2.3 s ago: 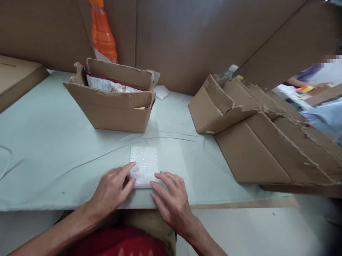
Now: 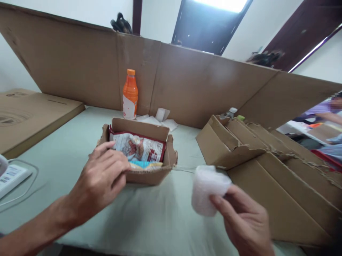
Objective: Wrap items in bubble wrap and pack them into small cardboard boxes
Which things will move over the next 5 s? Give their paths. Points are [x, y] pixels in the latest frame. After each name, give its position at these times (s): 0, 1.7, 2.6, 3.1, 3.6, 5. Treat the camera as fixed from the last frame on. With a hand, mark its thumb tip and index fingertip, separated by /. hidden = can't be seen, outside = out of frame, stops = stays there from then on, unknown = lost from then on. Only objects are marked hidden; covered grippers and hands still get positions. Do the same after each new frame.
small cardboard box with snack bags: [136, 153] [165, 176] [277, 208] [268, 207] stops
bubble wrap piece: [208, 191] [152, 175] hidden hidden hidden hidden
right hand: [209, 193]/[206, 187] [190, 233]/[195, 201] outside outside outside/[217, 239] [250, 189]/[249, 188]

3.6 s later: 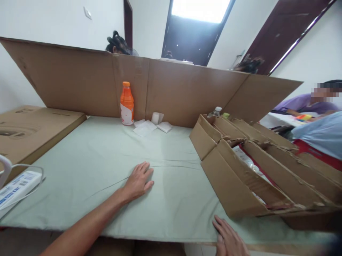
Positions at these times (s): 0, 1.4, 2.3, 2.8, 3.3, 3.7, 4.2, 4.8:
bubble wrap piece: hidden hidden [156, 158] [150, 127] stops
bubble wrap piece: hidden hidden hidden hidden [165, 120] [162, 126] stops
left hand: [152, 181]/[156, 171] [149, 190]/[153, 179] [167, 151]/[165, 152] [164, 155]/[165, 151] [163, 155]/[163, 153] [163, 155]/[163, 154] [162, 157]/[163, 156] [227, 160]/[214, 143]
right hand: [217, 233]/[210, 219] [233, 173]/[232, 172] [227, 132]/[222, 131] [215, 135]/[214, 138] [204, 104]/[204, 105] [284, 166]/[279, 167] [261, 167]/[265, 168] [263, 135]/[256, 136]

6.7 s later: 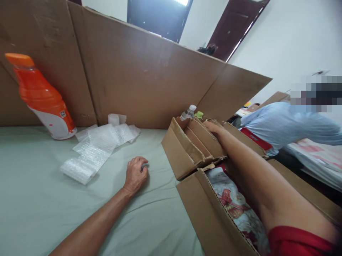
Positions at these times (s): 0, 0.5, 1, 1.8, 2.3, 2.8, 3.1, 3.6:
bubble wrap piece: hidden hidden [208, 116] [104, 134] [104, 134] [104, 134] [104, 134] hidden
bubble wrap piece: hidden hidden hidden hidden hidden hidden [185, 87] [103, 139]

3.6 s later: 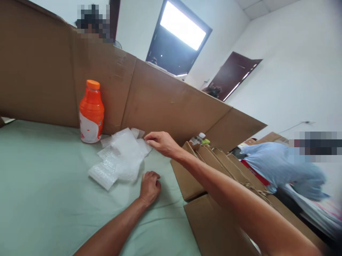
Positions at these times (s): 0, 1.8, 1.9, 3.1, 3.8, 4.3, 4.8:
bubble wrap piece: [127, 151] [127, 151] [127, 151] [129, 130] [127, 146] stops
bubble wrap piece: hidden [298, 191] [262, 180] [72, 145] [72, 145] [102, 128] [108, 130]
left hand: [156, 182]/[160, 179] [137, 194]/[143, 190] [133, 195]/[140, 190] [130, 191]/[136, 186] [132, 188]/[136, 186] [130, 191]/[135, 186] [130, 190]/[135, 186]
right hand: [150, 141]/[144, 140] [242, 170]/[239, 164] [242, 170]/[239, 164] [136, 130]/[139, 125] [91, 153]/[90, 134] [113, 137]/[111, 133] [111, 142]/[108, 134]

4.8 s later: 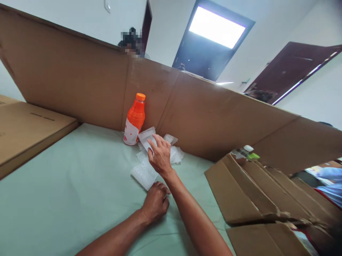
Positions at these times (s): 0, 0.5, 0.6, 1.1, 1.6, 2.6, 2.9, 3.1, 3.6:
bubble wrap strip: [143, 176] [139, 176] [142, 169] [136, 159] [133, 160] [135, 160] [134, 164] stops
left hand: [165, 199]/[170, 195] [164, 199]/[170, 191] [165, 200]/[170, 194] [170, 199]/[168, 198] [174, 195]/[173, 186] [138, 173]/[135, 164] [141, 194]/[137, 180] [130, 253]/[129, 225] outside
right hand: [150, 148]/[147, 141] [143, 184]/[144, 173] [145, 170]/[145, 168] [139, 163]/[140, 159] [148, 176]/[148, 166] [188, 222]/[185, 208] [187, 225]/[186, 211] [186, 228]/[186, 215] outside

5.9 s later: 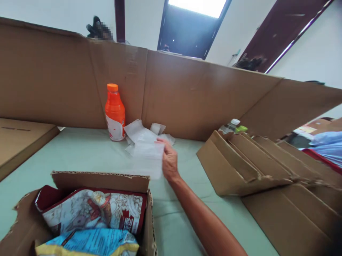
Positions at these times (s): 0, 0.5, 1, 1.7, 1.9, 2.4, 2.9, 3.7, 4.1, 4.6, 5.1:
small cardboard box with snack bags: hidden [70, 230] [70, 239] [126, 179] stops
bubble wrap strip: [146, 159] outside outside outside outside outside outside outside outside outside outside
right hand: [158, 149]/[152, 144] [221, 253]/outside outside/[150, 223] outside outside unknown

